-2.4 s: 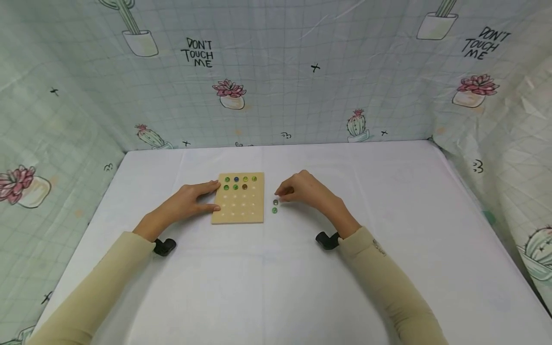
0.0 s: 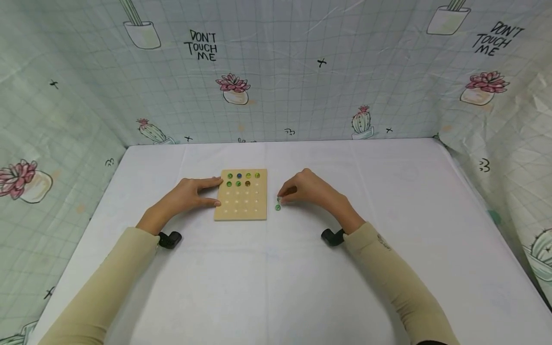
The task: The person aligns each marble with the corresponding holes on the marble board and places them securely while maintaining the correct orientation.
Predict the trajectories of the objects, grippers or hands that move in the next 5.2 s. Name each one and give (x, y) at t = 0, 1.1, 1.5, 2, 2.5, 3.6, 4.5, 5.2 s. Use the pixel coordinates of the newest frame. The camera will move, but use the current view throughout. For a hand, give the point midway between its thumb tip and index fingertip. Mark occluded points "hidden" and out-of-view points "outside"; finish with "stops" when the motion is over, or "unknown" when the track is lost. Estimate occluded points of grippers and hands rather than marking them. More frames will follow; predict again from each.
brown-and-clear glass marble: (279, 199) (282, 193) (280, 187) (276, 185) (269, 182) (260, 180) stops
right hand: (279, 202) (283, 196) (280, 190) (275, 187) (267, 183) (258, 181) stops

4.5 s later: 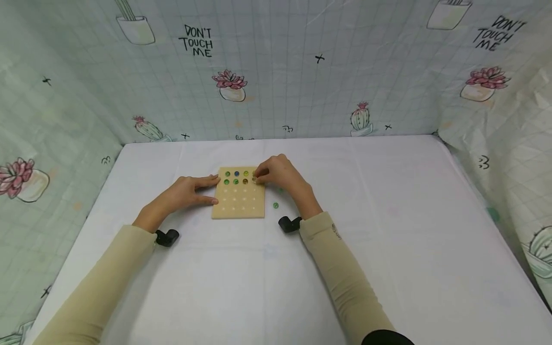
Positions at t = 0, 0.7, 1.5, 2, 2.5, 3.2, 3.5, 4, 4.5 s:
green glass marble: (282, 189) (282, 189) (282, 189) (282, 189) (281, 188) (280, 188) (277, 186) (271, 186) (264, 187)
right hand: (253, 180) (253, 180) (268, 185) (281, 190) (279, 191) (278, 190) (276, 189) (269, 189) (262, 190)

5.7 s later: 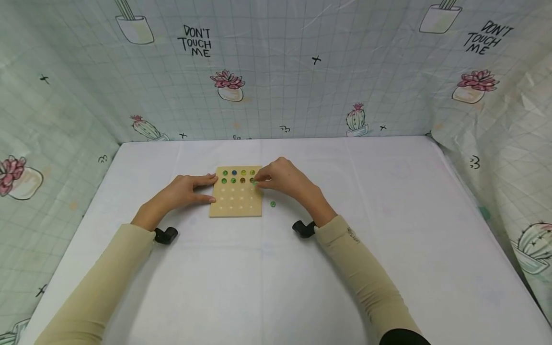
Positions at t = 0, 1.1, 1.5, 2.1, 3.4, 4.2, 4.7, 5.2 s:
green glass marble: (254, 182) (236, 183) (234, 184) (228, 186) (223, 186) stops
right hand: (254, 186) (235, 186) (231, 186) (223, 187) (220, 186) (222, 190) (244, 200) (267, 203)

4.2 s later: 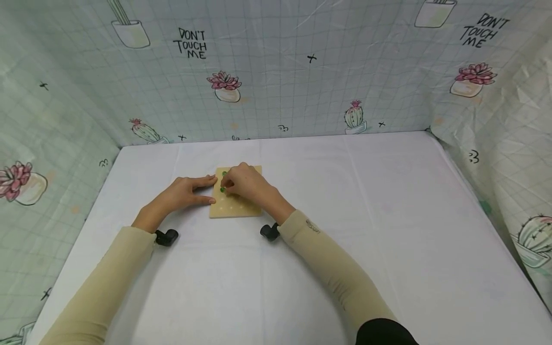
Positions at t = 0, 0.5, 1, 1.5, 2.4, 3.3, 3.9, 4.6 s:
green glass marble: (272, 203) (272, 203) (272, 203) (272, 203) (271, 204) (270, 195) (268, 189) (260, 187)
right hand: (221, 190) (243, 200) (265, 203) (270, 204) (271, 206) (270, 197) (268, 190) (260, 187)

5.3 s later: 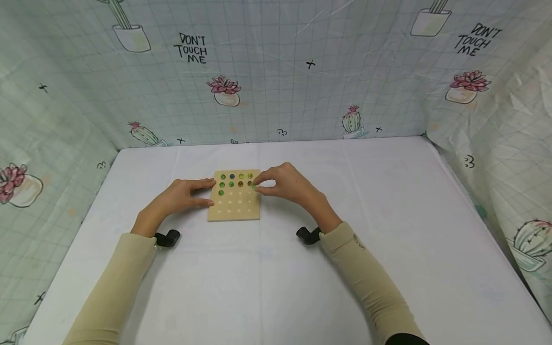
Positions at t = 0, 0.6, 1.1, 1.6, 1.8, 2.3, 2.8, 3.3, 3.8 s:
green glass marble: (254, 188) (248, 185) (243, 185) (240, 182) (240, 182) (236, 185) (235, 186) (231, 189) (228, 191)
right hand: (253, 189) (248, 187) (243, 185) (240, 183) (239, 183) (235, 186) (233, 187) (228, 189) (225, 191)

